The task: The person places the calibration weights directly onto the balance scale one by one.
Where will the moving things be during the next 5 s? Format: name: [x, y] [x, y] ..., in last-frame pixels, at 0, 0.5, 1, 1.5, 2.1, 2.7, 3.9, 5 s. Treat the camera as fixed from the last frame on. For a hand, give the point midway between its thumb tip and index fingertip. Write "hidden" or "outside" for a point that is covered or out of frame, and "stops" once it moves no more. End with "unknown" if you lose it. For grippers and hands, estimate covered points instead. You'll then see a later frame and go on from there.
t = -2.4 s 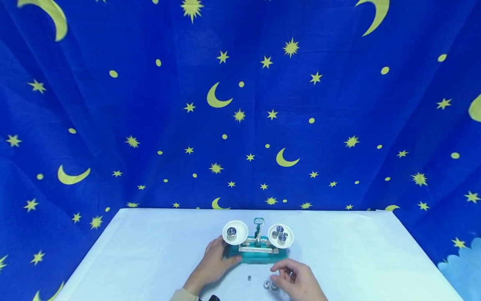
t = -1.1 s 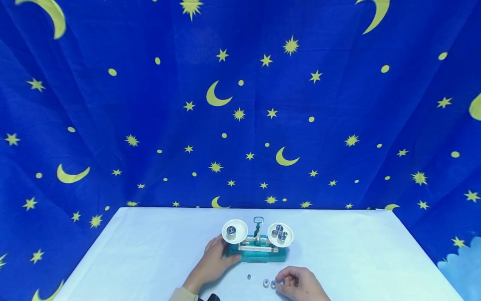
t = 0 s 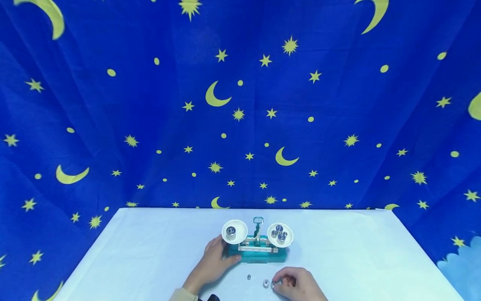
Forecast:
silver cylindrical calibration weight: [274, 284] [273, 285] [274, 285] [273, 284] [271, 279] [267, 272] [253, 255] [242, 241]
right hand: [271, 284] [272, 284] [272, 284] [273, 282] [271, 278] [266, 272] [251, 256] [239, 240]

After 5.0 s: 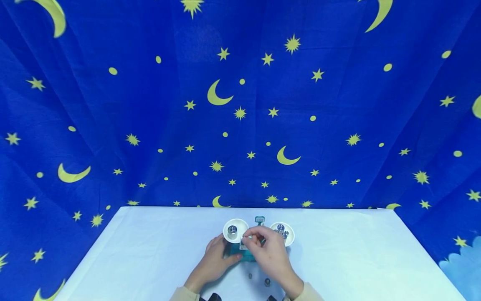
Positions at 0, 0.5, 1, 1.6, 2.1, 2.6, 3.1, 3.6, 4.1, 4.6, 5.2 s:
silver cylindrical calibration weight: [243, 240] [240, 235] [239, 232] stops
right hand: [241, 239] [238, 233] [238, 230] [236, 230] [237, 228] [240, 231] [249, 234] [259, 241] [258, 250] [256, 259] [260, 267]

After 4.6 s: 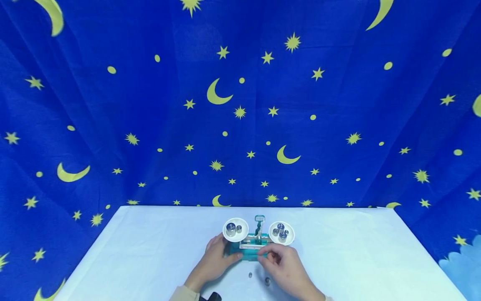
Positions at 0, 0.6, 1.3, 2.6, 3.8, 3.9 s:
right hand: [256, 258] [260, 266] [261, 276] [264, 281] [264, 277] [264, 277]

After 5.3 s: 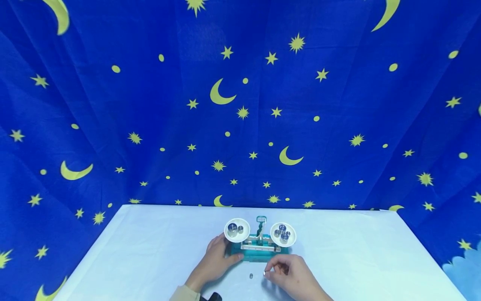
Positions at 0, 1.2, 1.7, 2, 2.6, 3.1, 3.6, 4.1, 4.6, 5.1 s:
silver cylindrical calibration weight: [265, 274] [255, 256] [248, 247] [245, 245] [239, 239] stops
right hand: [262, 273] [253, 258] [247, 249] [244, 245] [238, 240] [234, 236] [234, 236] [234, 236] [235, 235] [238, 236]

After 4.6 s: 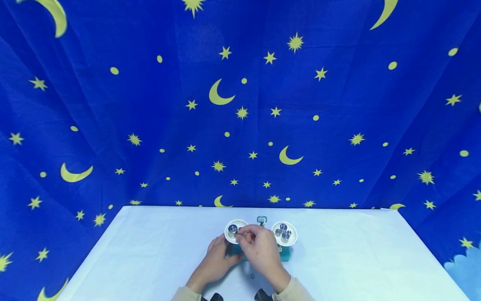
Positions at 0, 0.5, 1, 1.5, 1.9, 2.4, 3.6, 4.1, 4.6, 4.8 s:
right hand: [235, 236] [238, 237] [245, 248] [251, 258] [251, 261] [248, 271] [248, 277] stops

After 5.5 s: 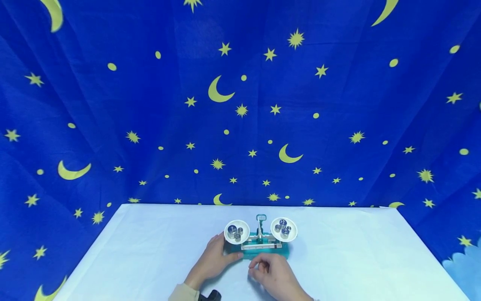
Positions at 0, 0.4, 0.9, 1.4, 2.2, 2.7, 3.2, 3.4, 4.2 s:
tiny silver calibration weight: [250, 269] [249, 267] [249, 257] [245, 249] [243, 239] stops
right hand: [247, 271] [246, 268] [245, 260] [243, 251] [241, 241] [239, 237] stops

